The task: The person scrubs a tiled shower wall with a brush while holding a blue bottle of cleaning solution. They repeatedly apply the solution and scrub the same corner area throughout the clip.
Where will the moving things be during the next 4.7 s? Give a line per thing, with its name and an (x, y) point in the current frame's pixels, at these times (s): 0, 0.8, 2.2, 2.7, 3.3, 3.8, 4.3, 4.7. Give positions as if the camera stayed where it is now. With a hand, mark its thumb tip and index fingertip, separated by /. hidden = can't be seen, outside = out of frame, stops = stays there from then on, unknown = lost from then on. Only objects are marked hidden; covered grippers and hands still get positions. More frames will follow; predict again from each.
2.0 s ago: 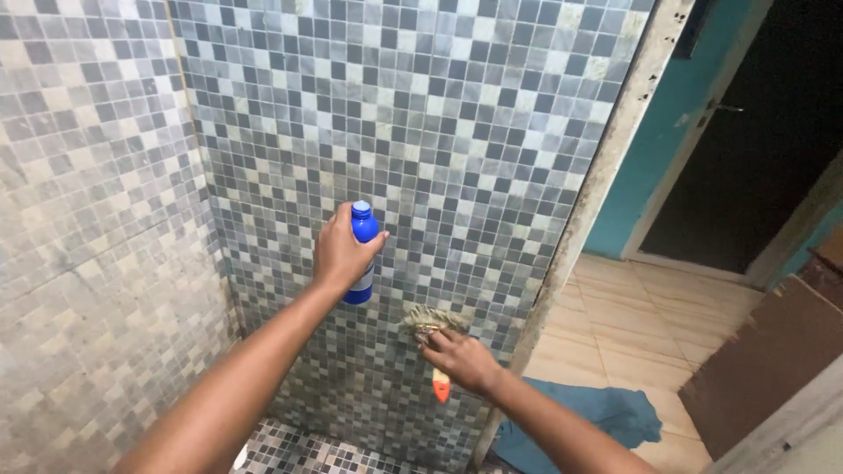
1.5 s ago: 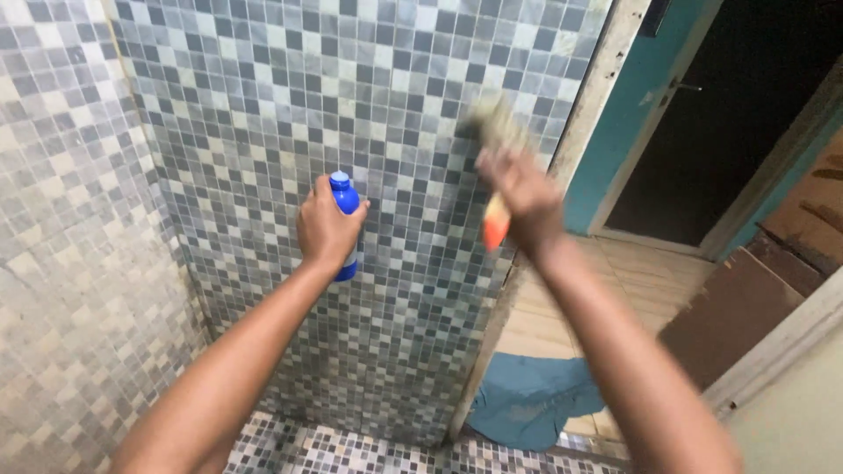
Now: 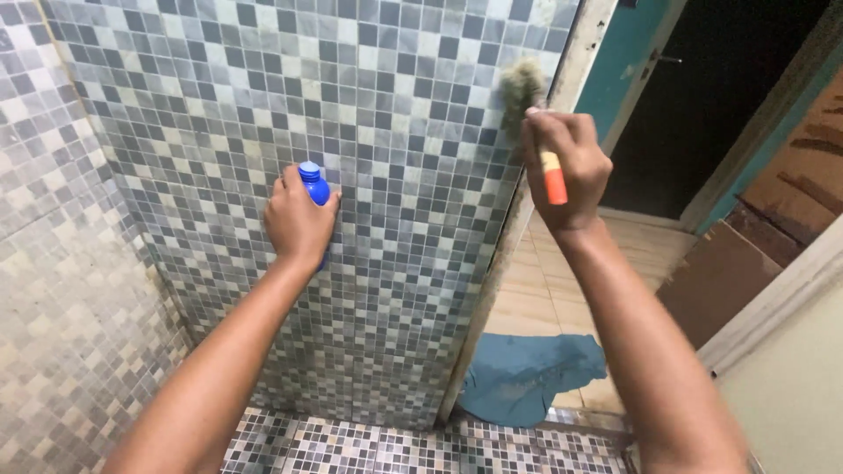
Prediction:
blue cleaning solution bottle: (315, 211) (311, 213) (269, 317) (271, 273) (280, 184) (274, 180) (282, 195) (303, 282)
paintbrush with orange-tipped handle: (537, 132) (515, 122) (358, 311) (352, 47) (334, 83) (352, 298) outside (341, 238)
left hand: (335, 198)/(300, 178) (336, 201)/(299, 179) (293, 296)/(264, 281) (295, 247)/(256, 234) (298, 162)/(262, 137) (292, 170)/(256, 145) (304, 183)/(267, 159) (316, 259)/(288, 242)
right hand: (525, 136)/(520, 133) (499, 128)/(504, 113) (361, 307)/(342, 299) (363, 58)/(330, 39) (348, 95)/(314, 81) (353, 290)/(334, 280) outside (353, 241)/(335, 231)

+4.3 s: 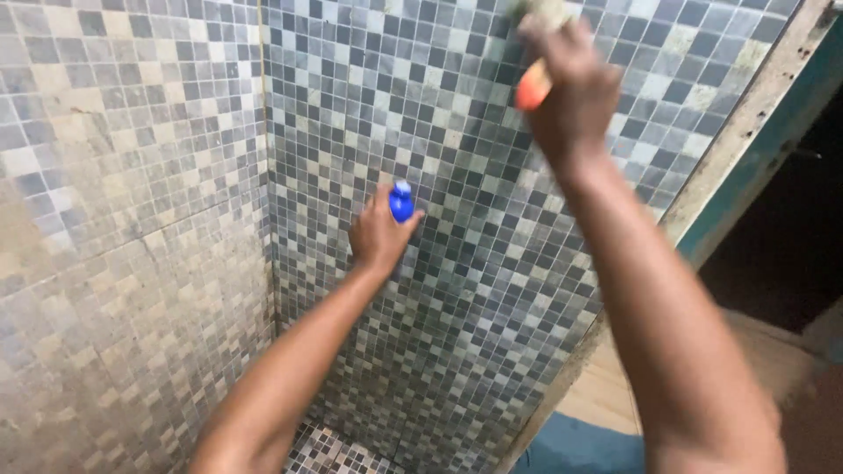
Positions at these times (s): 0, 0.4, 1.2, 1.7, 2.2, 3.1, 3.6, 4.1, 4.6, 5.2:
blue cleaning solution bottle: (398, 224) (394, 305) (363, 226) (363, 210) (355, 221) (297, 251) (314, 247) (325, 260) (328, 260) (279, 262)
paintbrush with orange-tipped handle: (543, 50) (440, 272) (465, 139) (401, 279) (444, 59) (367, 167) (454, 95) (396, 341) (484, 155) (397, 48)
left hand: (419, 217)/(393, 191) (410, 287)/(389, 266) (396, 209)/(358, 180) (387, 187)/(362, 164) (375, 201)/(353, 180) (323, 229)/(297, 208) (341, 225)/(311, 203) (350, 248)/(323, 219) (353, 248)/(325, 219) (303, 243)/(275, 219)
right hand: (541, 60)/(516, 38) (450, 277)/(436, 265) (470, 148)/(442, 131) (399, 270)/(382, 251) (438, 72)/(425, 55) (375, 166)/(362, 139) (458, 110)/(447, 91) (398, 343)/(381, 324) (477, 159)/(467, 136) (408, 70)/(389, 51)

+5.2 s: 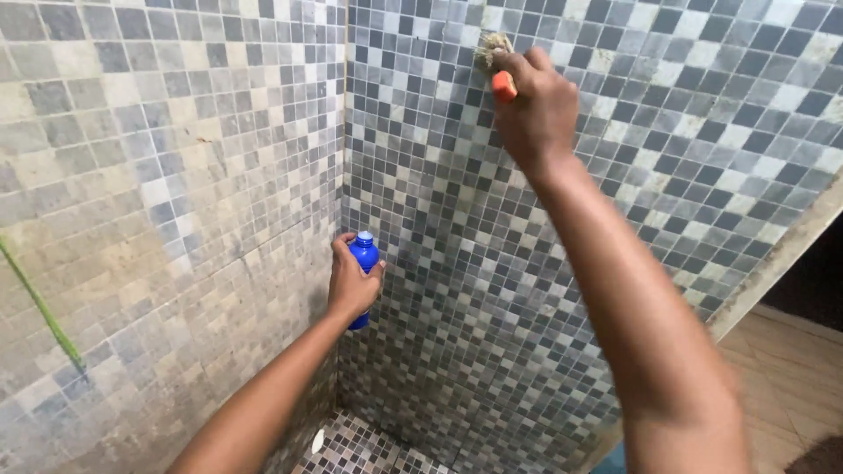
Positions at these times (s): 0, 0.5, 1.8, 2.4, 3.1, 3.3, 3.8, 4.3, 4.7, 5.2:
blue cleaning solution bottle: (361, 280) (346, 289) (316, 314) (316, 305) (329, 289) (330, 240) (326, 191) stops
paintbrush with orange-tipped handle: (499, 66) (438, 216) (360, 250) (343, 215) (380, 144) (383, 275) (392, 112) (380, 200) (359, 215) (429, 154)
left hand: (383, 261)/(356, 237) (369, 274)/(339, 244) (341, 302)/(315, 274) (338, 296)/(311, 267) (351, 269)/(319, 248) (353, 227)/(318, 199) (354, 180)/(323, 153) stops
right hand: (507, 87)/(491, 69) (446, 217)/(432, 202) (367, 260)/(347, 240) (340, 221)/(334, 204) (384, 152)/(369, 132) (393, 287)/(372, 263) (389, 119)/(381, 103) (379, 193)/(382, 207) (360, 215)/(352, 194) (418, 163)/(425, 155)

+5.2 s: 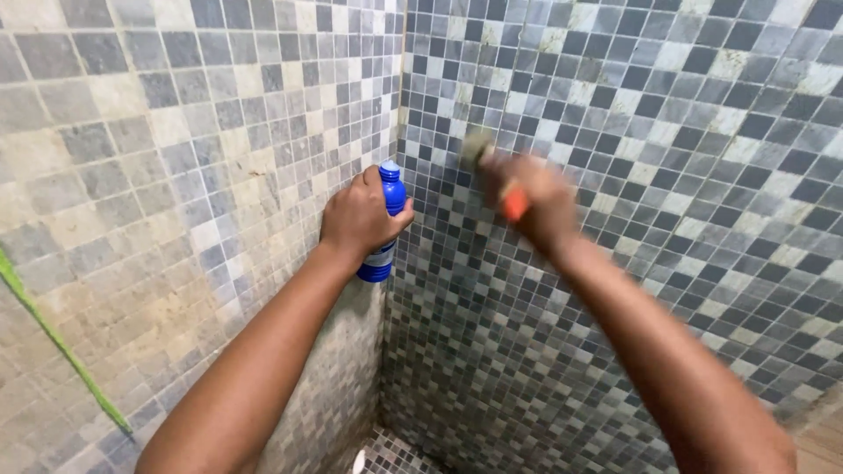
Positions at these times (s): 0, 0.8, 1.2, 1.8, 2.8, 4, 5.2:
blue cleaning solution bottle: (382, 222) (400, 182) (400, 155) (409, 181) (375, 182) stops
paintbrush with orange-tipped handle: (495, 175) (462, 267) (462, 261) (470, 185) (425, 183) (439, 106) (551, 54)
left hand: (411, 206)/(377, 180) (436, 185)/(429, 137) (448, 140)/(455, 113) (438, 171)/(398, 114) (408, 159)/(367, 133) stops
right hand: (481, 186)/(490, 177) (466, 269)/(454, 263) (473, 264)/(458, 259) (477, 211)/(470, 195) (417, 203)/(429, 193) (432, 120)/(432, 118) (565, 77)/(560, 65)

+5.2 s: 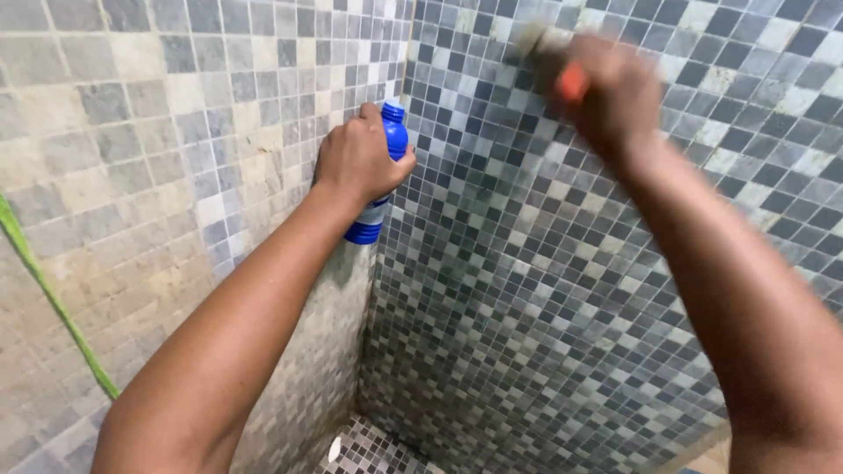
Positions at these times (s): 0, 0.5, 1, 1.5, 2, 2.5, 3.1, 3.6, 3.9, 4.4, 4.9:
paintbrush with orange-tipped handle: (552, 61) (455, 318) (605, 41) (482, 65) (428, 272) (439, 172) (499, 175) (431, 321) (543, 202) (475, 336) (489, 328)
right hand: (564, 84)/(560, 72) (460, 314)/(443, 304) (586, 48)/(590, 56) (498, 90)/(482, 65) (431, 272)/(421, 262) (433, 183)/(431, 170) (485, 191)/(484, 180) (441, 324)/(429, 310) (534, 208)/(529, 192) (492, 334)/(473, 333) (499, 319)/(486, 303)

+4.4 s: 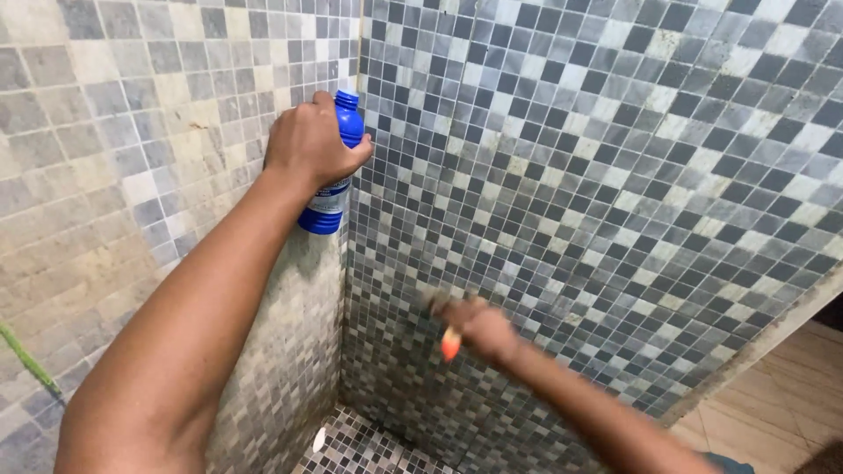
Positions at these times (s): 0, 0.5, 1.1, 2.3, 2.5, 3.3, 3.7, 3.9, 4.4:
blue cleaning solution bottle: (333, 162) (327, 161) (332, 165) (336, 165) (339, 165) (357, 198) (347, 254) (348, 269) (355, 291)
paintbrush with orange-tipped handle: (448, 323) (457, 313) (579, 90) (409, 347) (438, 245) (417, 284) (355, 365) (374, 294) (363, 355)
left hand: (372, 138)/(331, 114) (368, 135)/(324, 111) (369, 143)/(327, 123) (373, 143)/(337, 121) (375, 140)/(337, 121) (387, 181)/(345, 145) (375, 237)/(338, 209) (375, 255)/(334, 227) (381, 270)/(349, 245)
right hand: (464, 320)/(446, 319) (467, 304)/(454, 289) (572, 97)/(565, 87) (412, 344)/(402, 337) (439, 240)/(440, 252) (413, 292)/(406, 275) (358, 366)/(351, 358) (378, 298)/(374, 292) (360, 362)/(360, 351)

